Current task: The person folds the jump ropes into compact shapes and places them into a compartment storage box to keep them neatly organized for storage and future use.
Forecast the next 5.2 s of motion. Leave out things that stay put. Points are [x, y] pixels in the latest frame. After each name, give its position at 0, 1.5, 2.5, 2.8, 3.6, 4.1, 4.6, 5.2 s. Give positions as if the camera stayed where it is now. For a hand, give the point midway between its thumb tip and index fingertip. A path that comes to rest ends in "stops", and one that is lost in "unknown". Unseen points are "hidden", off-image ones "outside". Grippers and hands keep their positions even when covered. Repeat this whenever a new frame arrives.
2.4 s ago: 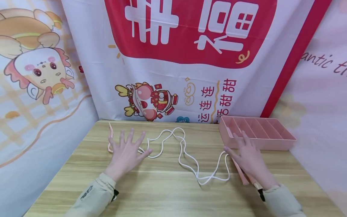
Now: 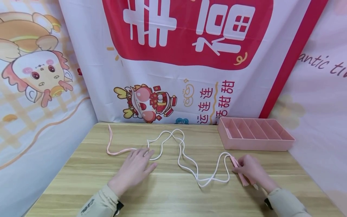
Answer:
pink and white jump rope: [182, 152] [182, 152] [181, 156] [180, 158] [194, 151] [190, 147] [191, 142] [192, 138]
right hand: [232, 170] [231, 158] [220, 152] [214, 154] [202, 156] [202, 161] [204, 156] [215, 137]

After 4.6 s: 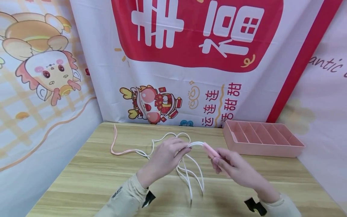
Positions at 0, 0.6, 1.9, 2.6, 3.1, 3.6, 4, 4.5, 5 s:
pink and white jump rope: [196, 144] [198, 141] [199, 151] [200, 152] [208, 150] [213, 154] [212, 154] [215, 153] [207, 159]
left hand: [188, 149] [190, 158] [200, 163] [200, 164] [203, 166] [196, 166] [188, 160] [188, 156] [189, 150]
right hand: [210, 159] [222, 140] [198, 156] [196, 156] [203, 153] [210, 149] [211, 152] [212, 154] [206, 163]

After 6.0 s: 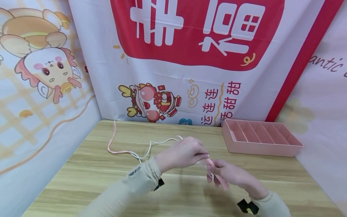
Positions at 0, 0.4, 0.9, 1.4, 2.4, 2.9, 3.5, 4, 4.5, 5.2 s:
pink and white jump rope: [209, 163] [210, 158] [211, 155] [211, 151] [210, 150] [209, 157] [205, 167] [203, 171] [201, 172] [201, 165]
left hand: [204, 158] [205, 155] [206, 157] [203, 159] [202, 162] [196, 164] [191, 170] [191, 169] [188, 163] [197, 160]
right hand: [203, 170] [202, 162] [203, 161] [205, 153] [205, 153] [204, 155] [204, 175] [203, 180] [199, 181] [195, 173]

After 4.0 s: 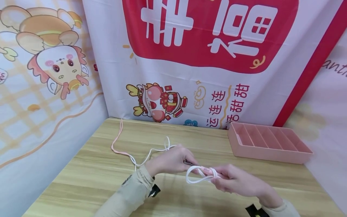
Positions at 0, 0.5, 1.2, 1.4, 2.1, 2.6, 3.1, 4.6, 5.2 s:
pink and white jump rope: [209, 173] [207, 175] [207, 168] [210, 160] [212, 152] [213, 153] [214, 152] [217, 151] [214, 156]
left hand: [197, 171] [194, 165] [203, 162] [205, 159] [205, 156] [207, 159] [207, 162] [201, 159] [197, 160]
right hand: [210, 182] [205, 183] [201, 175] [202, 167] [205, 154] [206, 154] [208, 159] [212, 153] [209, 157]

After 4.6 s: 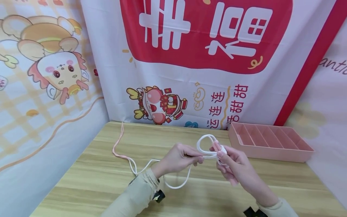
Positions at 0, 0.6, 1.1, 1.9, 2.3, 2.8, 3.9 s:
pink and white jump rope: [217, 151] [214, 156] [210, 164] [203, 173] [208, 168] [213, 156] [212, 153]
left hand: [201, 159] [197, 160] [195, 157] [198, 166] [204, 163] [207, 155] [205, 154]
right hand: [212, 152] [209, 157] [203, 167] [197, 180] [196, 168] [202, 158] [204, 157]

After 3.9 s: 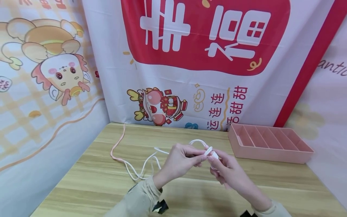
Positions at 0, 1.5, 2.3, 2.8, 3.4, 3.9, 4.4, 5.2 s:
pink and white jump rope: [211, 153] [213, 155] [219, 152] [221, 150] [218, 152] [217, 153] [212, 162] [207, 177]
left hand: [205, 154] [209, 164] [210, 161] [207, 160] [202, 159] [201, 160] [194, 156] [200, 168]
right hand: [203, 157] [206, 161] [214, 153] [216, 151] [214, 155] [212, 157] [211, 169] [201, 185]

